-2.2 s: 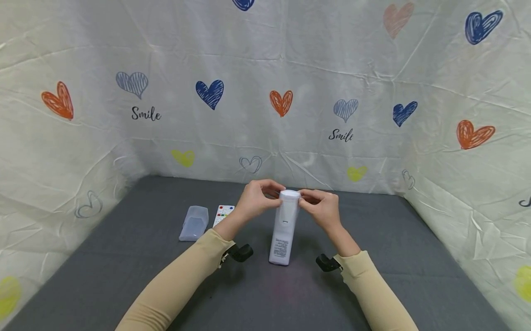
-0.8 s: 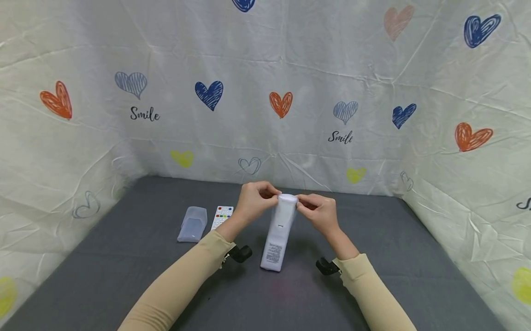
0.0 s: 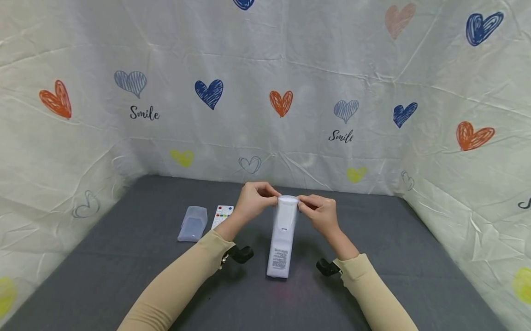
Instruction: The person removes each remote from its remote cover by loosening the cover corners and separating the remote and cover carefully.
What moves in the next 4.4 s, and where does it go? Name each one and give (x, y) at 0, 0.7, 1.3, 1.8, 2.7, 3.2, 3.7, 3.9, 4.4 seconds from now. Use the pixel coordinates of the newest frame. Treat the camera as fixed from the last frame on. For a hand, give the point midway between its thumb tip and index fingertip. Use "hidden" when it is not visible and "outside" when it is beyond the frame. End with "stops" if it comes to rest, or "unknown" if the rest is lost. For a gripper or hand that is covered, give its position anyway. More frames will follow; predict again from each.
white remote control: (283, 235) (285, 237) (284, 229) (286, 222) stops
translucent silicone remote cover: (282, 238) (284, 240) (283, 232) (285, 225) (287, 223) (288, 227) (287, 227) (287, 228) (286, 235)
left hand: (264, 196) (264, 197) (265, 191) (268, 187) (266, 196) (266, 202) (265, 206) (265, 208) (263, 216)
right hand: (282, 199) (281, 201) (283, 196) (285, 192) (284, 200) (285, 206) (284, 209) (283, 211) (281, 219)

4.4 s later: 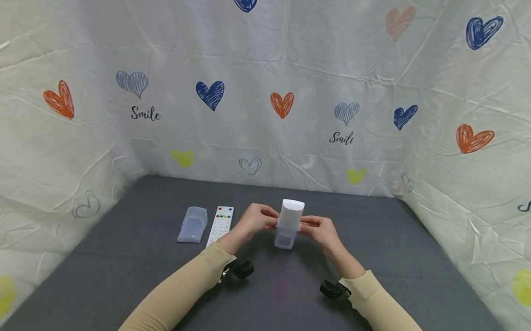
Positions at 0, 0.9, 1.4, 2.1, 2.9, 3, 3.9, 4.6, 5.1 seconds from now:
left hand: (264, 217) (263, 220) (261, 225) (261, 227) (260, 231) stops
right hand: (282, 221) (282, 221) (280, 227) (280, 229) (279, 232) (280, 232) (277, 234) (280, 223) (283, 204)

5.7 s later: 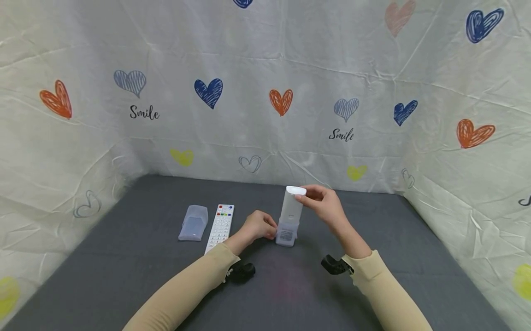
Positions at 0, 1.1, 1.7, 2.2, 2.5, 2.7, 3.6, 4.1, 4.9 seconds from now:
white remote control: (290, 216) (292, 213) (293, 214) (294, 213) (294, 213) (295, 213) (298, 209) (300, 207) (302, 206)
right hand: (281, 192) (287, 191) (288, 191) (290, 190) (290, 190) (291, 189) (295, 187) (296, 186) (301, 185)

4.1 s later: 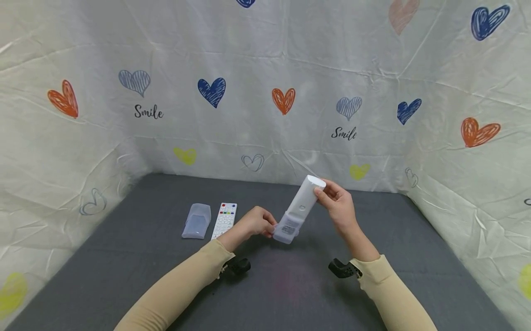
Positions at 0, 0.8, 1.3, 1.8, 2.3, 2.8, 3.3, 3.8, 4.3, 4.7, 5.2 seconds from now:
translucent silicone remote cover: (287, 229) (289, 229) (288, 230) (290, 227) (288, 221) (283, 214) (279, 210) (281, 206) stops
left hand: (259, 228) (260, 228) (259, 229) (261, 223) (259, 216) (254, 209) (253, 206) (253, 204) (251, 202) (250, 201) (248, 198)
right hand: (298, 185) (303, 184) (303, 185) (308, 184) (310, 187) (310, 188) (312, 193) (315, 205) (313, 212) stops

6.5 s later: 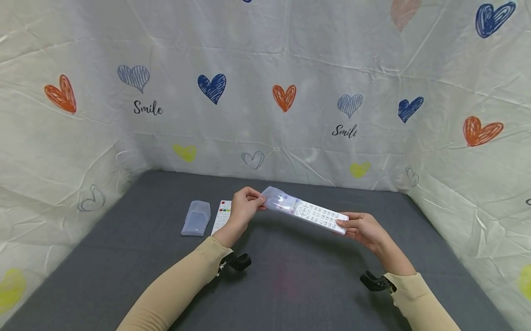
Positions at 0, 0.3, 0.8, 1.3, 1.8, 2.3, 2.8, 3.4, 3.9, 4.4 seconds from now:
white remote control: (311, 212) (312, 212) (313, 213) (315, 214) (315, 215) (316, 217) (315, 219) (312, 219) (314, 226) (316, 232)
right hand: (319, 216) (319, 217) (321, 218) (321, 218) (322, 220) (323, 221) (323, 223) (316, 223) (306, 230) (307, 234)

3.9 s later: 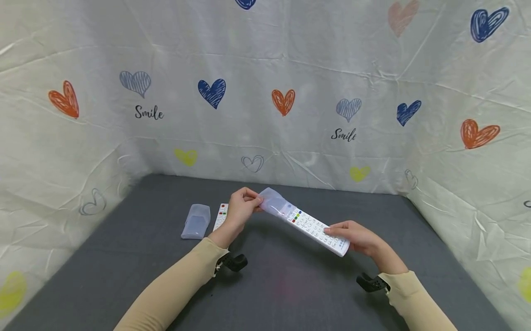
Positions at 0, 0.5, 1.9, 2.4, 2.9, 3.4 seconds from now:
white remote control: (314, 229) (316, 235) (312, 232) (308, 236) (306, 237) (303, 238)
translucent silicone remote cover: (275, 203) (272, 204) (266, 215) (268, 223) (269, 231) (269, 233)
left hand: (246, 197) (243, 197) (241, 198) (247, 204) (253, 212) (252, 216)
right hand: (306, 232) (307, 237) (298, 236) (292, 238) stops

